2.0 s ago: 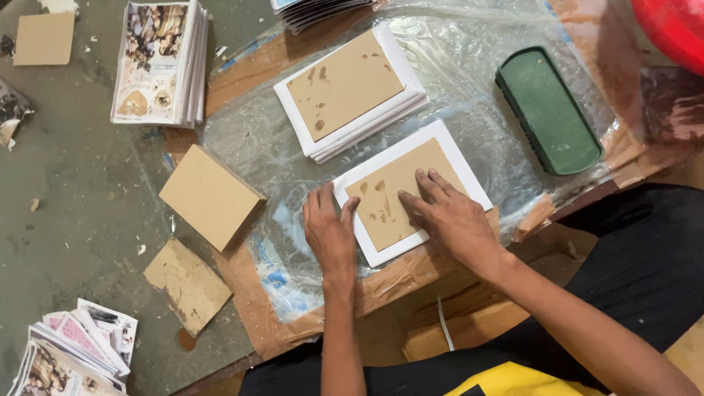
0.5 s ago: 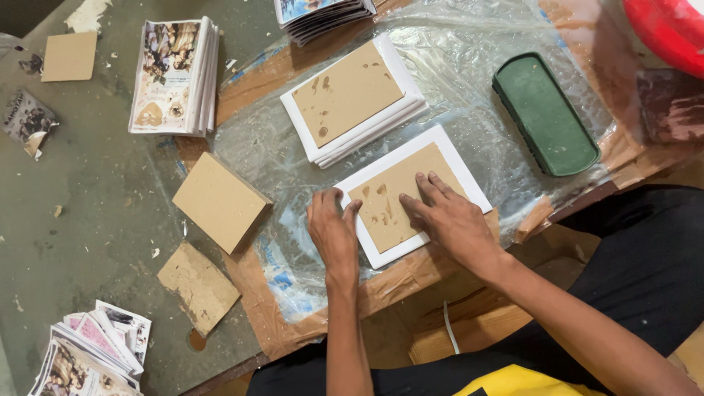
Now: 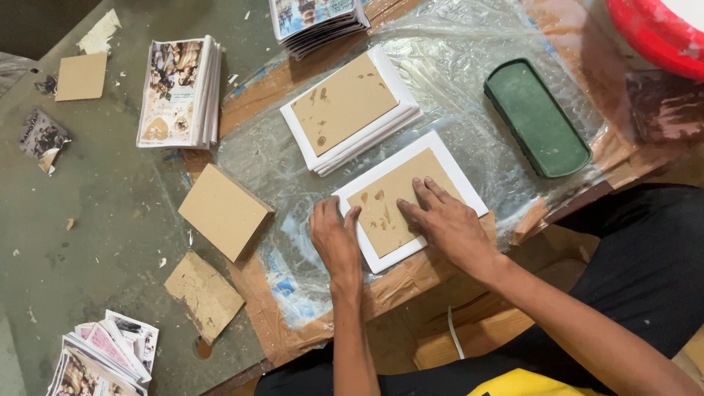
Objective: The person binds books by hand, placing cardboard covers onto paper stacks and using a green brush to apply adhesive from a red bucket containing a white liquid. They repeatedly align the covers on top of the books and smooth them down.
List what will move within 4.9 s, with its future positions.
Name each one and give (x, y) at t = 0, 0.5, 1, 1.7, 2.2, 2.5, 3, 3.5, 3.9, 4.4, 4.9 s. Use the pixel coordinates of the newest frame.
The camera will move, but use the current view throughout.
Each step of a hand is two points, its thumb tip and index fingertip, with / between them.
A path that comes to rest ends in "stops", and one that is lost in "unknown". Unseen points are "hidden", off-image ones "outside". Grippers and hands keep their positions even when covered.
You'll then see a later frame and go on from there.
green brush: (538, 118) (538, 118) (538, 118) (538, 118) (538, 118) (538, 118) (538, 118) (538, 118) outside outside outside
brown cardboard glued to white sheet: (409, 201) (409, 201) (409, 201) (403, 202) (410, 198) (395, 178) (366, 87) stops
left hand: (355, 209)/(334, 196) (360, 211)/(348, 210) (380, 272)/(378, 252) (364, 256)/(359, 247) (385, 233)/(340, 189) (377, 210)/(322, 170) (340, 122)/(325, 96) (383, 228)/(350, 181) (396, 239)/(367, 184) (401, 248)/(373, 192) (403, 246)/(375, 189)
right hand: (419, 228)/(401, 200) (415, 224)/(401, 200) (420, 224)/(404, 201) (421, 223)/(409, 198) (429, 221)/(415, 202) (457, 206)/(446, 185) (558, 205)/(555, 174) (547, 128)/(586, 91) outside outside outside

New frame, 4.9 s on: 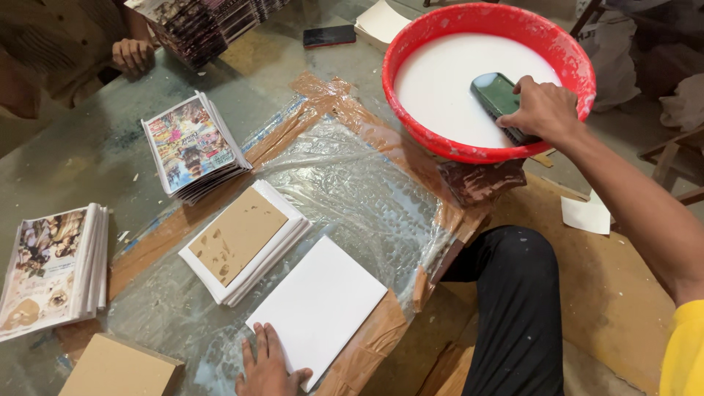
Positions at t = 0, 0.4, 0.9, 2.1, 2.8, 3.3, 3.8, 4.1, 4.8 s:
green brush: (507, 107) (511, 102) (535, 70) (514, 63) (351, 200) (343, 213) (497, 50) (520, 22) outside
left hand: (308, 376)/(266, 326) (308, 374)/(266, 324) (307, 372)/(265, 321) (311, 370)/(267, 321) (296, 371)/(251, 324) (294, 375)/(249, 327) (307, 367)/(265, 319) (309, 363)/(268, 317) (308, 356)/(266, 311)
right hand: (499, 127)/(518, 93) (512, 119)/(523, 84) (546, 70)/(525, 56) (514, 79)/(544, 37) (361, 221)/(370, 189) (353, 234)/(356, 205) (524, 67)/(503, 44) (567, 10)/(539, 11) outside

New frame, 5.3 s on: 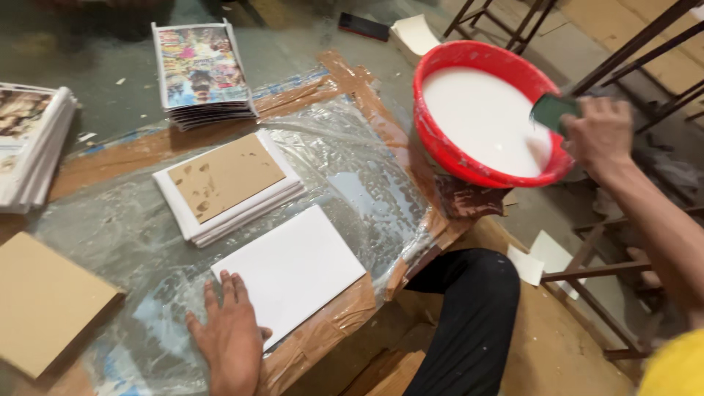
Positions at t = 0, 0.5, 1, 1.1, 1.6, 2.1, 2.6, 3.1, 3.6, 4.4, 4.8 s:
green brush: (568, 119) (368, 177) (367, 188) (377, 191) (407, 181) (482, 135) (498, 139) (407, 147) (354, 187) (392, 176) (353, 212)
left hand: (267, 335)/(234, 276) (250, 341)/(217, 280) (253, 345)/(221, 284) (253, 345)/(223, 282) (255, 343)/(221, 281) (258, 346)/(224, 283) (255, 344)/(224, 282) (249, 344)/(218, 281) (248, 339)/(214, 279) (243, 344)/(210, 283) (245, 350)/(212, 283)
right hand: (573, 138)/(569, 127) (363, 196)/(367, 159) (360, 213)/(362, 185) (370, 211)/(373, 184) (398, 195)/(404, 173) (508, 123)/(473, 126) (485, 152)/(496, 130) (401, 179)/(409, 144) (354, 214)/(358, 187) (388, 195)/(396, 172) (341, 226)/(351, 187)

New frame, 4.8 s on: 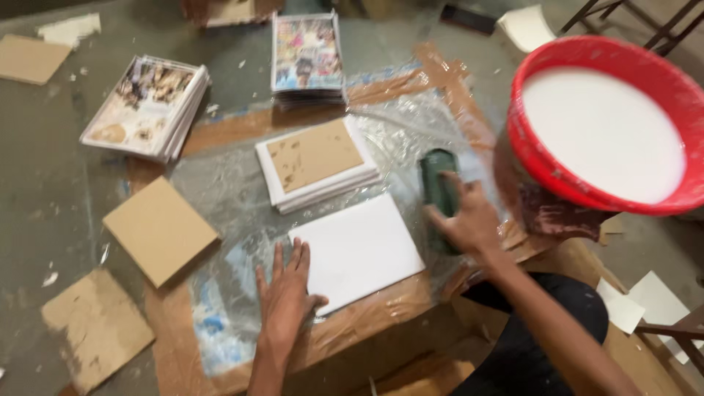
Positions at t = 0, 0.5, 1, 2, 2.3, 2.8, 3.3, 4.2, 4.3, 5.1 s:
green brush: (442, 198) (443, 215) (344, 251) (458, 199) stops
brown cardboard cover: (161, 231) (161, 231) (161, 231) (147, 234) (252, 214) (353, 274) (345, 273) stops
left hand: (326, 305)/(306, 242) (327, 300)/(305, 239) (432, 264)/(423, 241) (194, 226)/(168, 245) (240, 267)/(238, 242) (338, 321)/(344, 282) (323, 293)/(308, 266) (311, 294)/(292, 272) (311, 302)/(299, 281) (318, 310)/(295, 286)
right hand: (428, 210)/(443, 173) (427, 228)/(437, 194) (325, 270)/(343, 223) (399, 242)/(397, 218) (403, 253)/(390, 234) (396, 270)/(396, 242) (387, 263)/(384, 243) (361, 281)/(349, 256) stops

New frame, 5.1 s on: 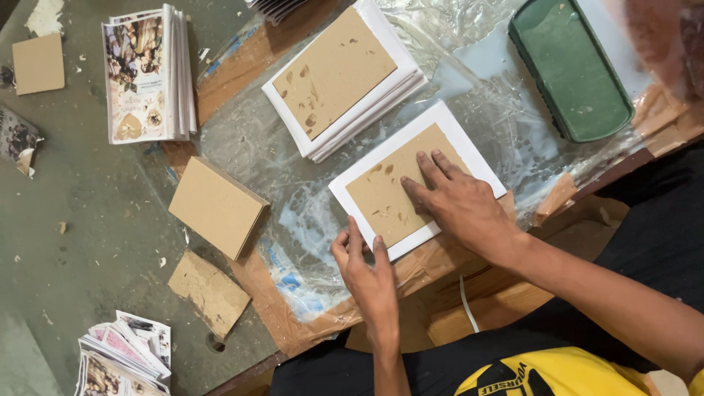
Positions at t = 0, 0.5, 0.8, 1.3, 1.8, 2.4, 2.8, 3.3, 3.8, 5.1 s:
green brush: (571, 67) (571, 67) (571, 67) (571, 67) (571, 67) (571, 67) (571, 67) (571, 67) (558, 52) (329, 215)
brown cardboard cover: (409, 185) (409, 185) (409, 185) (409, 185) (407, 195) (396, 176) (385, 140) (317, 58) (329, 59) (329, 59)
white paper sheet: (412, 184) (412, 184) (412, 184) (412, 184) (410, 196) (400, 176) (386, 141) (316, 59) (329, 62) (329, 62)
left hand: (380, 240)/(351, 218) (377, 238)/(361, 214) (379, 258)/(370, 236) (381, 253)/(381, 241) (369, 253)/(358, 234) (382, 226)/(316, 187) (362, 193)/(309, 139) (305, 104)/(275, 94) (373, 225)/(325, 171) (530, 205)/(511, 169)
right hand: (423, 206)/(408, 179) (424, 207)/(409, 181) (429, 204)/(409, 180) (429, 202)/(410, 177) (430, 213)/(413, 184) (462, 150)/(467, 111) (439, 141)/(436, 59) (360, 44)/(368, 4) (514, 86)/(563, 11) (331, 261)/(325, 198)

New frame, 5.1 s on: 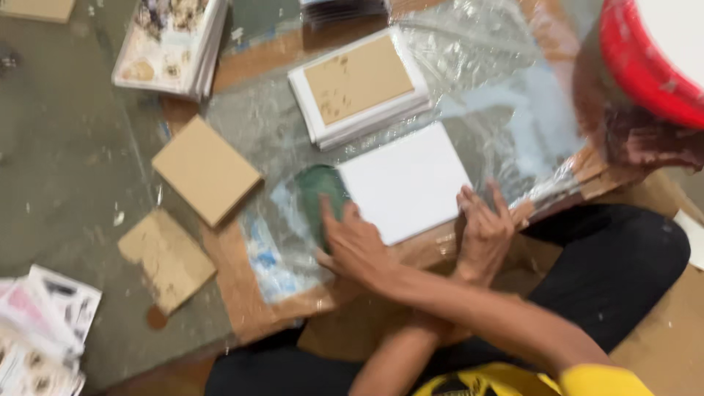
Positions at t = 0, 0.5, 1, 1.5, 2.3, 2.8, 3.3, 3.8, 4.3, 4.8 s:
green brush: (328, 211) (489, 123) (465, 121) (553, 113) (560, 112) (573, 115) stops
brown cardboard cover: (205, 171) (205, 171) (205, 171) (204, 175) (206, 164) (409, 188) (410, 180) (414, 191) (414, 191) (402, 167)
white paper sheet: (404, 184) (404, 184) (404, 184) (404, 184) (404, 184) (404, 184) (404, 184) (404, 184) (404, 184) (403, 168)
left hand: (501, 228)/(490, 195) (326, 261)/(315, 236) (235, 170)/(180, 179) (253, 176)/(228, 191) (219, 183)/(213, 192) (385, 244)/(393, 208) (384, 239)/(397, 203) (366, 195)/(349, 180) (348, 185)/(346, 183) (376, 209)/(354, 167)
right hand: (321, 255)/(330, 193) (477, 162)/(490, 116) (466, 156)/(470, 121) (520, 120)/(566, 104) (541, 127)/(570, 101) (456, 193)/(456, 173) (465, 187)/(458, 161) (427, 209)/(419, 183) (424, 207)/(414, 182) (455, 169)/(465, 129)

